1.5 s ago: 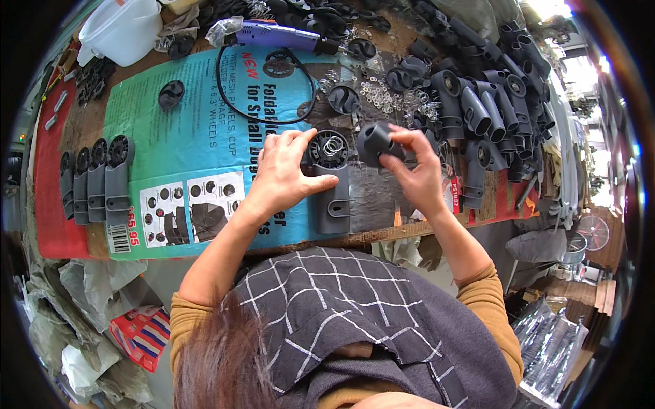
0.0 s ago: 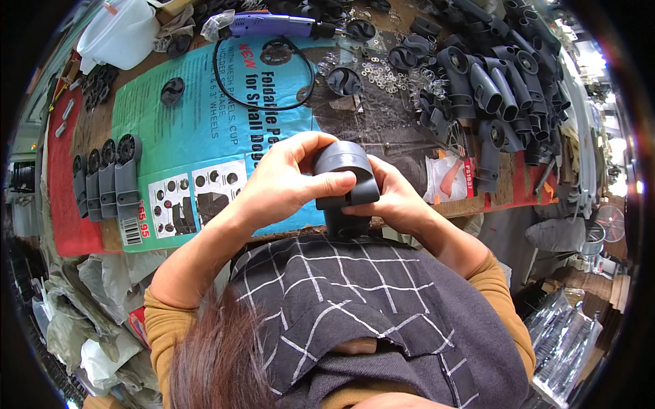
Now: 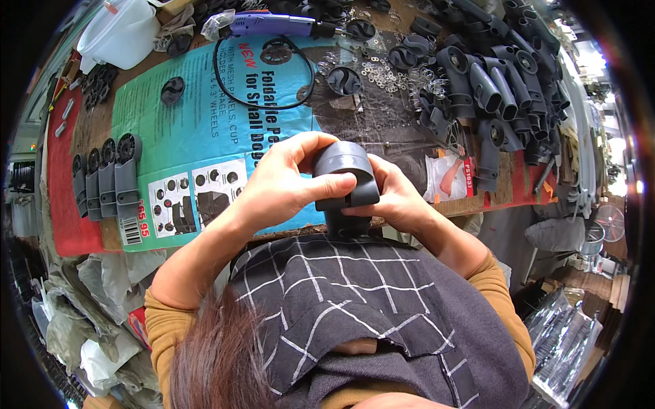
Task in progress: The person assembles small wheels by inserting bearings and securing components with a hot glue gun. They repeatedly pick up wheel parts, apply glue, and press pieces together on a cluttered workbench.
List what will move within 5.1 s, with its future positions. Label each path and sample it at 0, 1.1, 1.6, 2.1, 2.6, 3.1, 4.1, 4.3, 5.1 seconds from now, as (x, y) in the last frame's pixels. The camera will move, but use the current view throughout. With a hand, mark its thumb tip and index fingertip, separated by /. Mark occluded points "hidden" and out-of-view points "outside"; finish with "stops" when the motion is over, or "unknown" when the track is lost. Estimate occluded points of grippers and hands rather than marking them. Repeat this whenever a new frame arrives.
gray plastic tube housing with round hub: (342, 182) (333, 180) (330, 178) (329, 181) (329, 177) (328, 176) (330, 161) (332, 167) (334, 179)
purple electric screwdriver: (274, 26) (274, 26) (274, 26) (274, 26) (274, 26) (274, 26) (264, 24) outside (463, 113)
left hand: (351, 186)/(340, 150) (345, 158)/(325, 123) (342, 159)/(329, 127) (344, 157)/(324, 122) (345, 158)/(323, 128) (348, 163)/(325, 133) (347, 153)/(336, 149) (349, 152)/(338, 148) (342, 150)/(336, 147)
right hand: (342, 213)/(333, 161) (335, 134)/(332, 138) (392, 97)/(398, 96) (329, 148)/(333, 145) (405, 61)/(406, 57) (366, 17)/(366, 17) (281, 36)/(270, 9) (306, 21)/outside (521, 147)/(456, 57)

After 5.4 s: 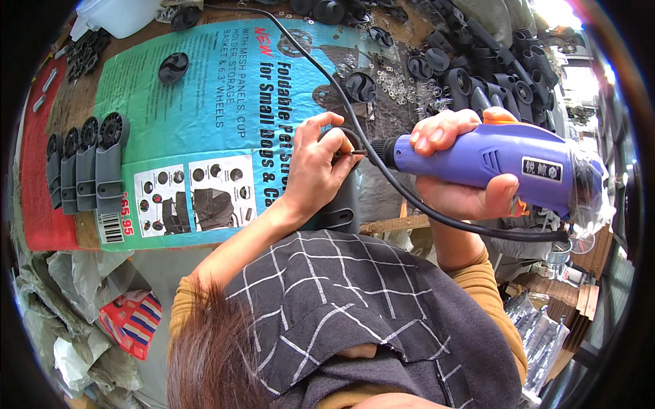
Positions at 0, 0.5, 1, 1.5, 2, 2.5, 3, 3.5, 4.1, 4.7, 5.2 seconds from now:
gray plastic tube housing with round hub: (340, 186) (340, 186) (340, 187) (341, 187) (337, 172) (543, 89) (535, 104) hidden hidden hidden hidden
purple electric screwdriver: (491, 158) (475, 177) (457, 165) (452, 98) (301, 18) (307, 17) stops
gray plastic tube housing with round hub: (110, 163) (110, 163) (110, 163) (110, 163) (110, 163) (110, 163) (108, 150) (334, 170) (342, 173) stops
metal coil spring: hidden hidden hidden hidden hidden hidden hidden (356, 61) (357, 75) (371, 127) (344, 145)
metal coil spring: hidden hidden hidden hidden hidden hidden hidden (351, 61) (343, 69) (303, 51) (280, 50)
left hand: (355, 159)/(347, 151) (348, 157)/(345, 145) (350, 154)/(347, 128) (360, 155)/(346, 129) (339, 142)/(336, 121) (232, 83)/(214, 62) (116, 165)/(94, 140) (349, 183)/(313, 112) (342, 73)/(346, 85) (303, 49)/(284, 53) (281, 58)/(271, 45)
right hand: (527, 208)/(483, 108) (481, 243)/(464, 109) (472, 242)/(445, 109) (464, 139)/(403, 56) (315, 35)/(330, 9) (528, 90)/(527, 104) (530, 110)/(539, 114) (355, 50)/(366, 56) (365, 58)/(369, 70) (366, 138)/(373, 126) (349, 155)/(338, 128)

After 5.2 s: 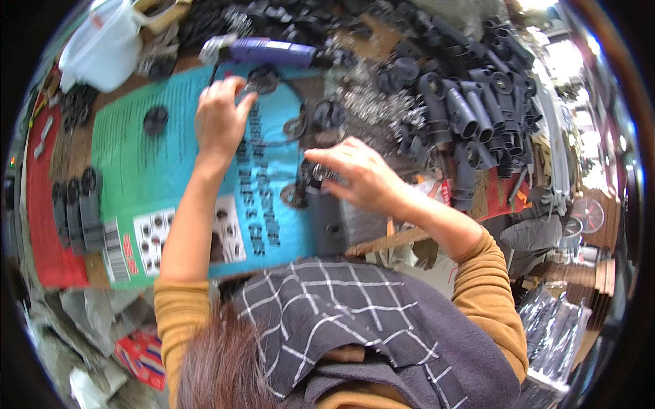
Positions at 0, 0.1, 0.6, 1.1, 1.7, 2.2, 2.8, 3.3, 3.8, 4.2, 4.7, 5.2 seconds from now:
gray plastic tube housing with round hub: (324, 207) (324, 207) (324, 207) (324, 207) (324, 200) (328, 209) (331, 220) (330, 219) (336, 222) (326, 223) (317, 203) (322, 214)
dark plastic joint cap with socket: hidden hidden (408, 13) (335, 111) (364, 156) (322, 168) (329, 193) (344, 205) (344, 245) (342, 239) hidden hidden
left hand: (252, 97)/(241, 86) (250, 95)/(241, 82) (244, 110)/(233, 90) (317, 94)/(316, 89) (325, 199)/(298, 148) (317, 186)/(301, 159) (332, 186)/(304, 189) (341, 206)/(324, 181) (340, 268)/(329, 205) (347, 247)/(314, 207) (332, 193)/(299, 150) (332, 193)/(319, 158)
right hand: (326, 183)/(310, 159) (338, 157)/(333, 127) (413, 15)/(415, 13) (344, 129)/(338, 88) (363, 172)/(372, 145) (331, 182)/(325, 160) (330, 209)/(329, 185) (334, 231)/(354, 161) (346, 269)/(333, 219) (333, 252)/(335, 220) (315, 202)/(322, 187) (328, 173)/(320, 175)

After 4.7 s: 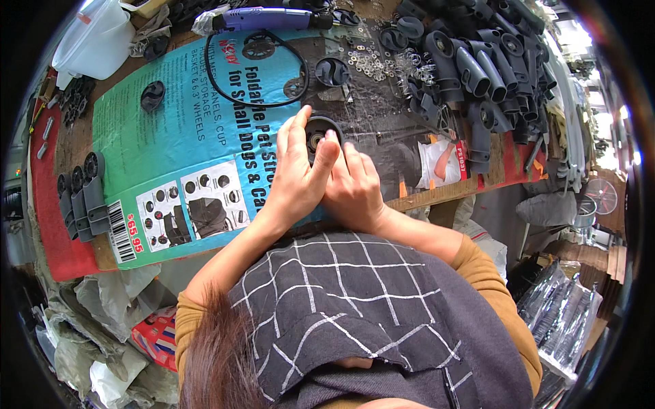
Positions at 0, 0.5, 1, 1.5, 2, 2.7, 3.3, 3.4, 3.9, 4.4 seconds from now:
purple electric screwdriver: (266, 18) (266, 18) (266, 18) (266, 18) (266, 18) (266, 18) (266, 18) (266, 18) (261, 18) (401, 16)
small metal washer: hidden hidden hidden (335, 128) (321, 146) (320, 150) (322, 150) (322, 148) hidden hidden
left hand: (337, 150)/(301, 110) (339, 153)/(322, 117) (341, 153)/(325, 123) (342, 152)/(323, 117) (342, 152)/(319, 118) (344, 158)/(320, 125) (345, 157)/(322, 123) (345, 151)/(323, 123) (339, 145)/(334, 138) (347, 145)/(339, 135)
right hand: (322, 163)/(328, 147) (334, 133)/(326, 136) (361, 66)/(364, 64) (339, 127)/(343, 124) (341, 121)/(338, 114) (348, 18)/(347, 18) outside (335, 31)/(340, 31) (280, 29)/(283, 4) (364, 49)/(391, 11)

